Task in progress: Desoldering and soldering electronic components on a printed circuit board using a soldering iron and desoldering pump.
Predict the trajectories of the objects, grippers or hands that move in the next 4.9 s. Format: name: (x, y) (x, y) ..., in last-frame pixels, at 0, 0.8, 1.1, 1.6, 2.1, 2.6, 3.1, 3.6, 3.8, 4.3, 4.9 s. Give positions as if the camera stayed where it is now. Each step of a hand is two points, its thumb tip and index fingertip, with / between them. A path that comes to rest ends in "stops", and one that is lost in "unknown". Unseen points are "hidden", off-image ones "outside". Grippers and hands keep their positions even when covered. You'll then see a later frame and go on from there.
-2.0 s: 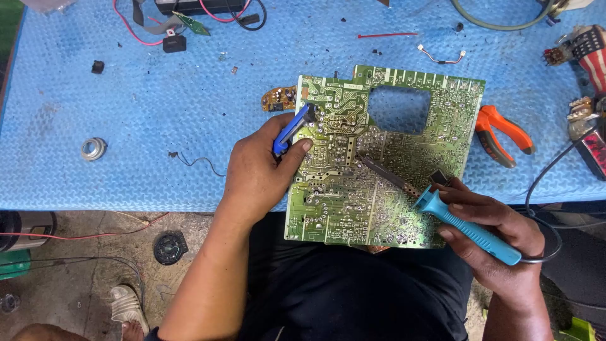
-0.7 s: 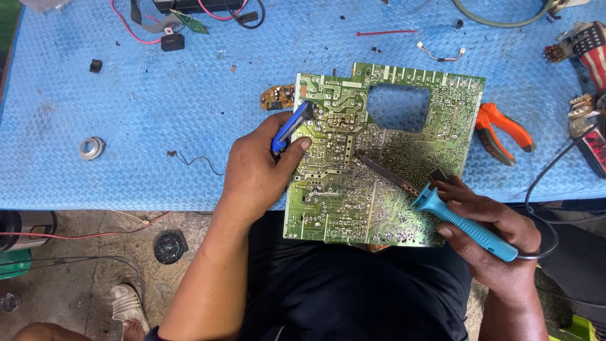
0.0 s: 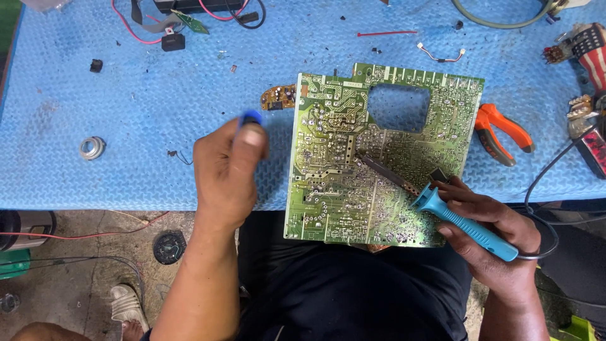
teal-handled soldering iron: (434, 204) (435, 203) (435, 204) (433, 204) (431, 206) (431, 205) (431, 207) (429, 209) (425, 212) (418, 218) (421, 217)
blue desoldering pump: (248, 125) (183, 114) (268, 132) (278, 135) stops
left hand: (254, 128)/(259, 161) (192, 104)/(176, 74) (302, 145)/(285, 100) (303, 146)/(291, 107) (303, 145)/(293, 110) (304, 146)/(294, 110) (303, 145)/(296, 109) (304, 146)/(294, 112) (305, 144)/(293, 111) (306, 145)/(293, 109) (306, 146)/(296, 113)
right hand: (442, 232)/(453, 209) (442, 232)/(454, 211) (445, 233)/(456, 212) (441, 236)/(454, 215) (440, 235)/(450, 218) (441, 235)/(453, 216) (442, 234)/(454, 219) (437, 236)/(449, 221) (432, 241)/(444, 227) (428, 254)/(436, 233) (433, 252)/(435, 230)

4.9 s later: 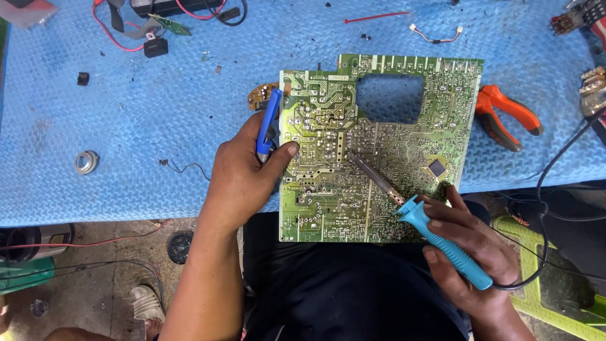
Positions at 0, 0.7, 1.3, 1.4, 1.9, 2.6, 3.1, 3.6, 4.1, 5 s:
large green circuit board: (375, 152) (376, 152) (374, 152) (374, 152) (369, 159) (369, 159) (370, 158) (368, 160) (369, 160) (366, 166)
teal-handled soldering iron: (416, 215) (417, 215) (425, 209) (430, 203) (446, 187) (448, 181) (446, 180) (446, 181) (446, 183) (444, 188)
blue desoldering pump: (265, 135) (266, 135) (266, 136) (266, 136) (266, 135) (266, 134) (266, 132) (267, 133) (266, 135) (212, 133)
left hand: (292, 147)/(280, 112) (292, 147)/(281, 112) (292, 147)/(279, 110) (291, 148)/(278, 109) (291, 146)/(280, 113) (292, 145)/(281, 114) (293, 143)/(282, 108) (293, 144)/(281, 109) (292, 146)/(284, 120) (233, 126)/(225, 104)
right hand: (430, 251)/(430, 228) (428, 251)/(432, 232) (436, 245)/(441, 221) (445, 241)/(447, 211) (471, 217)/(459, 188) (474, 209)/(462, 180) (472, 213)/(461, 182) (473, 214)/(461, 183) (471, 215)/(461, 187) (467, 222)/(460, 194)

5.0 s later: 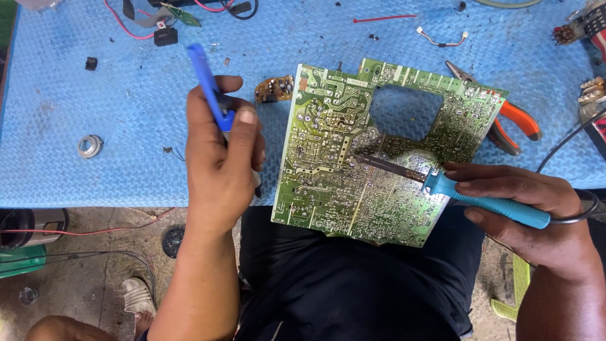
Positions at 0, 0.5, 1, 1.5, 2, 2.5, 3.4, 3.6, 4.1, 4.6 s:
teal-handled soldering iron: (445, 186) (445, 185) (445, 185) (444, 186) (445, 182) (446, 190) (439, 196) (437, 194) (435, 198) (429, 205)
blue desoldering pump: (223, 117) (212, 126) (279, 132) (301, 150) (327, 163) (271, 125) (285, 112) (285, 111) (285, 116) (283, 122)
left hand: (245, 111)/(237, 90) (234, 108)/(228, 90) (301, 115)/(294, 107) (327, 137)/(319, 126) (356, 145)/(362, 150) (300, 135)/(284, 106) (308, 119)/(296, 118) (308, 120)/(295, 121) (305, 123)/(297, 114) (304, 130)/(294, 120)
right hand: (467, 219)/(460, 191) (468, 218)/(459, 191) (468, 220)/(459, 192) (466, 221)/(460, 193) (464, 214)/(461, 186) (466, 221)/(459, 193) (462, 222)/(460, 197) (459, 221)/(457, 196) (455, 226)/(454, 200) (445, 236)/(444, 213)

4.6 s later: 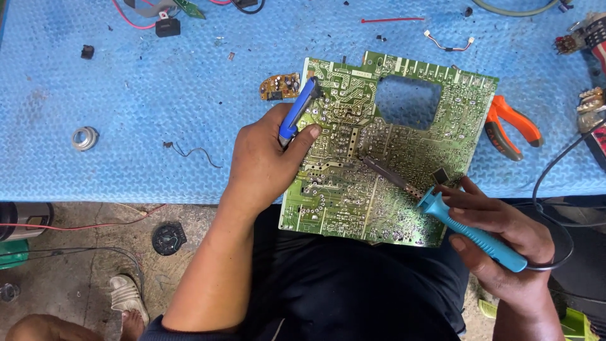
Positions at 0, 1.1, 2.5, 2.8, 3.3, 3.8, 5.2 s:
blue desoldering pump: (293, 120) (183, 124) (269, 137) (273, 138) stops
left hand: (314, 130)/(304, 119) (140, 99)/(205, 148) (297, 147)/(284, 145) (298, 146)/(283, 154) (297, 146)/(287, 151) (298, 147)/(286, 151) (298, 146)/(295, 143)
right hand: (454, 240)/(454, 217) (451, 247)/(450, 222) (451, 247)/(450, 222) (451, 246)/(450, 222) (451, 249)/(451, 223) (445, 250)/(447, 229) (445, 247)/(448, 226)

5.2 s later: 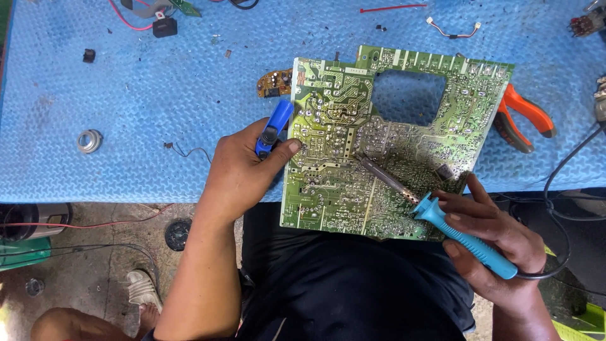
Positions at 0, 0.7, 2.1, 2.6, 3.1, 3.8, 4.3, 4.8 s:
blue desoldering pump: (270, 137) (270, 138) (270, 137) (271, 137) (272, 136) (270, 134) (205, 114) (237, 127)
left hand: (294, 144)/(291, 140) (295, 143)/(292, 137) (295, 143)/(287, 147) (295, 143)/(286, 147) (296, 144)/(288, 144) (295, 144)/(290, 124) (235, 113)/(229, 83) (256, 119)/(257, 108)

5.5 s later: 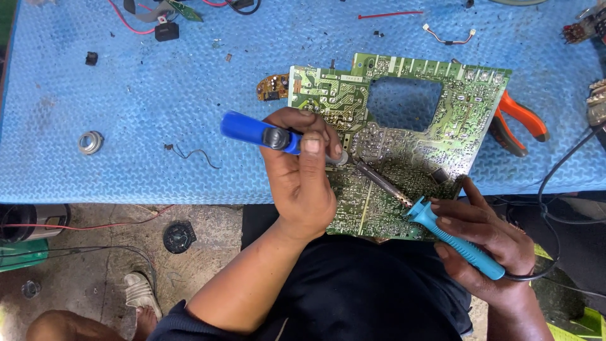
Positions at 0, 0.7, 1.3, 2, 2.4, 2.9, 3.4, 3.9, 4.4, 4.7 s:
large green circuit board: (382, 151) (382, 151) (380, 151) (370, 152) stops
teal-handled soldering iron: (426, 216) (426, 215) (427, 215) (462, 204) (431, 193) (415, 191) (407, 197) (403, 200) stops
blue desoldering pump: (290, 142) (316, 169) (263, 123) (284, 129) (283, 129) (284, 127) (282, 131) (275, 128) stops
left hand: (312, 138)/(310, 125) (346, 160)/(336, 151) (291, 136)/(277, 118) (301, 136)/(301, 129) (301, 137)/(299, 135) (301, 138)/(298, 133) (301, 139)/(297, 133) (293, 138)/(289, 123) (292, 138)/(290, 122) (291, 138)/(288, 117)
right hand: (440, 250)/(443, 229) (440, 248)/(444, 227) (441, 247)/(444, 228) (487, 233)/(493, 203) (453, 225)/(459, 198) (432, 221)/(436, 199) (419, 229)/(422, 207) (414, 235)/(420, 211) stops

